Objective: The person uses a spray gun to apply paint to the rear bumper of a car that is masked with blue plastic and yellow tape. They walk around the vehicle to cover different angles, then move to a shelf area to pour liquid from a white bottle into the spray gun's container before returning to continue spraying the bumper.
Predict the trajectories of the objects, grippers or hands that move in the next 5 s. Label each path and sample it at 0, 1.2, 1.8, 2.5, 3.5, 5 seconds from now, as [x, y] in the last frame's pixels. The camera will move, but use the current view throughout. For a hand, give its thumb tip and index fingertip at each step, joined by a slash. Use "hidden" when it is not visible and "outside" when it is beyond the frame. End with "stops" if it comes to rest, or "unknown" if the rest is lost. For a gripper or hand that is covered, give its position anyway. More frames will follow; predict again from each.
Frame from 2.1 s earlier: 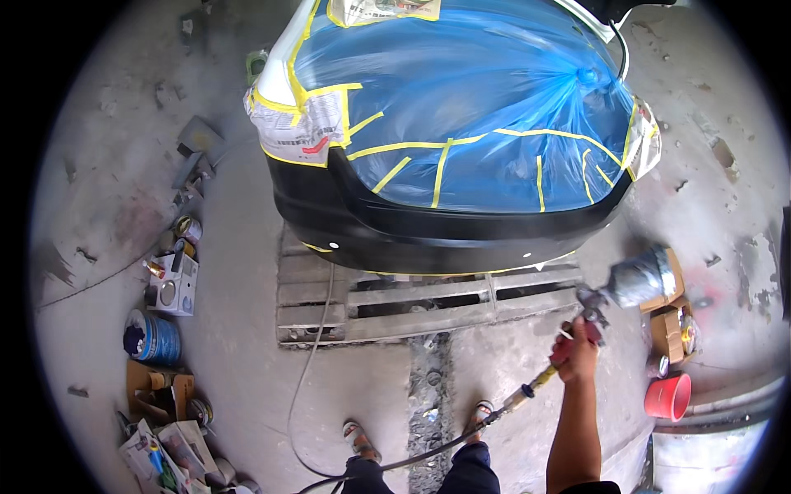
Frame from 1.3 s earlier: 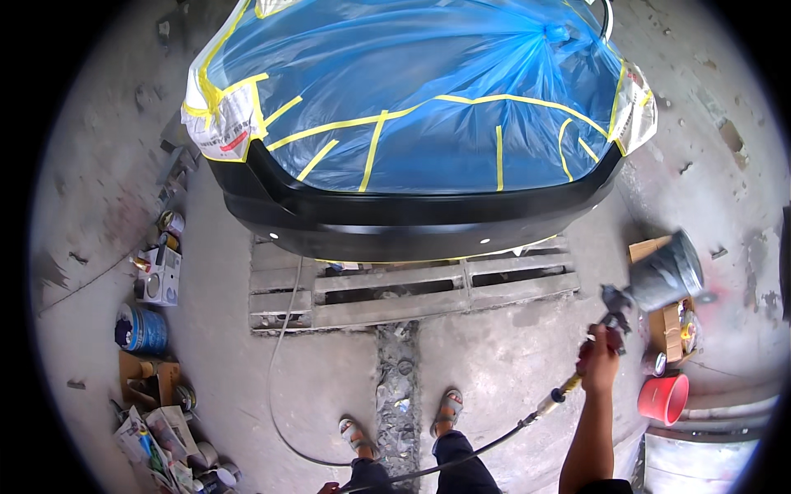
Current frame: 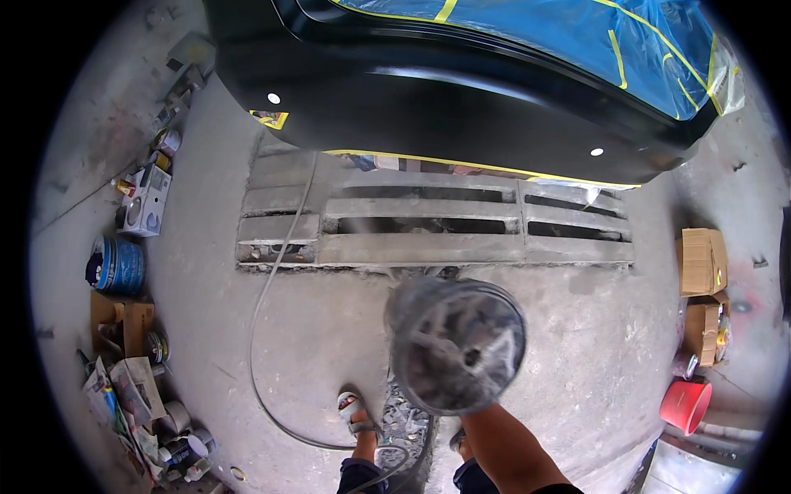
spray gun with paint cup: [439, 331] [698, 304] [697, 317] [731, 211] [766, 184] [774, 216]
air hose: [297, 436] [524, 423] [503, 451] [428, 451] [601, 411] [613, 393]
round gray paint cup lid: [462, 348] [728, 311] [736, 321] [747, 182] hidden hidden
left hand: outside [437, 491]/[435, 484] [408, 490]/[402, 486] [386, 454]/[388, 462] [510, 444]/[496, 450] [540, 411]/[516, 411]
right hand: [427, 343]/[430, 337] [674, 306]/[664, 309] [672, 325]/[665, 321] [731, 277]/[719, 270] [763, 221]/[760, 231] [771, 243]/[770, 238]

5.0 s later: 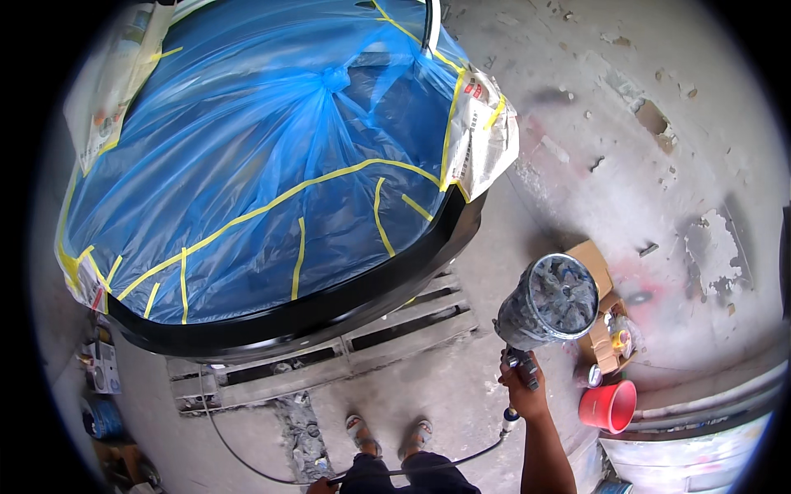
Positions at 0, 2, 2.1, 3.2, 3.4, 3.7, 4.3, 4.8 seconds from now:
spray gun with paint cup: [529, 321] outside outside [153, 485] [118, 465] [96, 422] [57, 288] [59, 207]
air hose: [414, 469] outside outside outside outside [121, 480] [67, 360] [59, 282]
round gray paint cup lid: [562, 294] [410, 493] outside [158, 477] [120, 459] [100, 420] [51, 271] [53, 191]
left hand: [339, 486]/[329, 486] outside outside outside unknown
right hand: [505, 365]/[512, 355] outside outside outside [124, 477]/[124, 473] [98, 429]/[100, 424] [55, 310]/[57, 306] [55, 226]/[60, 223]

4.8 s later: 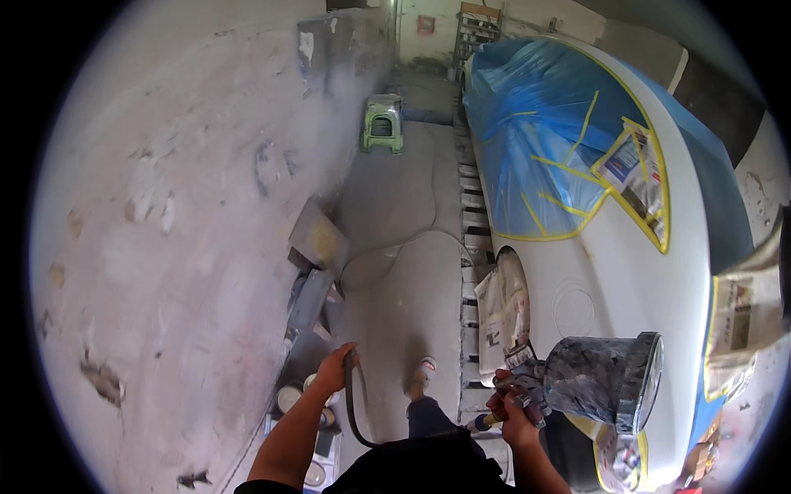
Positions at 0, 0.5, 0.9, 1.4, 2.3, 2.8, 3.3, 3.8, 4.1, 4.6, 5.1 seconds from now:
spray gun with paint cup: [571, 379] [525, 178] [479, 125] [471, 95] [468, 60] [462, 49] [462, 34] [468, 34] [464, 40] [453, 47] [460, 51]
air hose: [352, 420] [354, 256] [360, 172] [380, 124] [412, 86] [415, 75] [415, 72] [433, 72] [446, 44] [415, 83] [415, 83]
round gray paint cup lid: [643, 383] [579, 167] [516, 113] [499, 87] [484, 51] [475, 44] [471, 27] [476, 28] [473, 37] [455, 47] [464, 51]
left hand: [358, 360]/[354, 344] [361, 217]/[359, 210] [371, 149]/[371, 145] [390, 113]/[389, 111] [420, 79]/[420, 79] [419, 69]/[418, 70] [418, 68]/[417, 69] [428, 70]/[427, 72] [445, 46]/[444, 46] [453, 44]/[450, 40] [460, 52]/[460, 49]
right hand: [506, 394]/[500, 378] [477, 188]/[474, 189] [443, 133]/[446, 133] [446, 97]/[448, 100] [451, 64]/[450, 64] [449, 52]/[450, 52] [452, 38]/[453, 39] [460, 37]/[461, 39] [456, 41]/[456, 43] [446, 51]/[447, 51] [466, 47]/[468, 49]

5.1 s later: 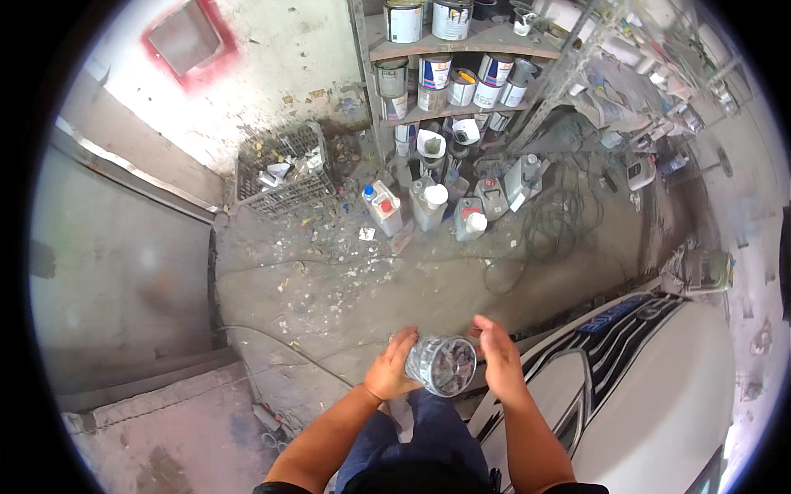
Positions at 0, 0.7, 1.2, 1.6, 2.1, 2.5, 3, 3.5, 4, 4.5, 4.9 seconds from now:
spray gun with paint cup: [426, 363] [388, 289] [361, 259] [370, 265] [383, 261] [377, 272] [348, 292] [351, 271] [369, 265] [381, 279] [390, 273]
round gray paint cup lid: [452, 366] [382, 263] [357, 226] [368, 224] [386, 224] [381, 210] [390, 199] [388, 193] stops
left hand: [428, 377]/[419, 335] [395, 307]/[391, 266] [367, 277]/[349, 248] [377, 281]/[359, 249] [389, 277]/[372, 247] [375, 287]/[364, 254] [349, 295]/[330, 272] [354, 275]/[337, 253] [372, 263]/[358, 251] [365, 267]/[362, 265] [372, 264]/[372, 263]
right hand: [471, 342]/[476, 323] [387, 289]/[376, 258] [345, 246]/[357, 219] [364, 250]/[354, 219] [383, 248]/[370, 223] [390, 233]/[372, 206] [395, 191]/[397, 193] [392, 198]/[401, 190] [479, 192]/[481, 192] [452, 178]/[462, 175] [452, 178]/[457, 177]

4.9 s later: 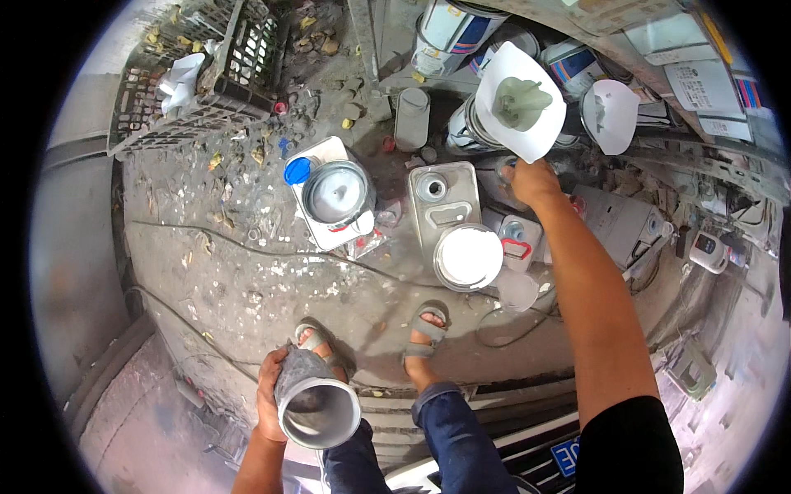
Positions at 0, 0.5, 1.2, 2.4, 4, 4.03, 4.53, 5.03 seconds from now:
spray gun with paint cup: [314, 400] [324, 398] [307, 396] [253, 402] [251, 411] stops
small grayish-white bottle: [498, 180] [499, 182] [537, 193] [411, 319] [403, 314] [403, 314] [401, 315] [397, 316]
blue bottle cap: [511, 169] [511, 171] [570, 192] [414, 338] [415, 329] [416, 329] [412, 330] [407, 330]
left hand: [279, 377]/[284, 357] [280, 365]/[291, 347] [302, 389]/[272, 355] [235, 371]/[231, 353] [247, 395]/[228, 370] [247, 395]/[228, 369] [257, 399]/[229, 367] [266, 403]/[232, 369]
right hand: [510, 169]/[519, 169] [506, 176]/[519, 158] [546, 216]/[574, 198] [403, 344]/[433, 332] [409, 335]/[426, 322] [408, 336]/[423, 321] [404, 340]/[419, 328] [404, 345]/[409, 331]

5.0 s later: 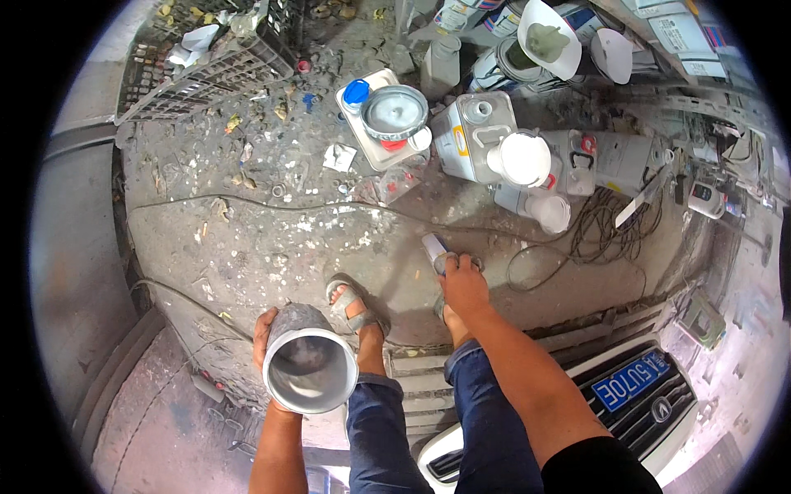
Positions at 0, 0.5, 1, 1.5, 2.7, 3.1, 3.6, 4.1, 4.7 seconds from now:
spray gun with paint cup: [307, 361] [312, 359] [317, 349] [351, 297] [396, 309] [399, 310] [399, 309] [399, 312] [361, 302]
small grayish-white bottle: [438, 253] [440, 253] [443, 262] [466, 294] [485, 355] [485, 356] [483, 358] [484, 361] [459, 320]
left hand: [318, 349]/[276, 313] [320, 340]/[280, 309] [317, 327]/[289, 299] [359, 314]/[313, 262] [383, 323]/[359, 275] [384, 323]/[363, 273] [383, 325]/[365, 272] [383, 327]/[364, 274] [365, 322]/[327, 261]
right hand: [448, 283]/[451, 268] [453, 285]/[449, 278] [440, 291]/[468, 270] [478, 327]/[488, 278] [502, 372]/[493, 322] [502, 373]/[499, 328] [496, 376]/[505, 336] [496, 378]/[502, 336] [484, 350]/[481, 299]

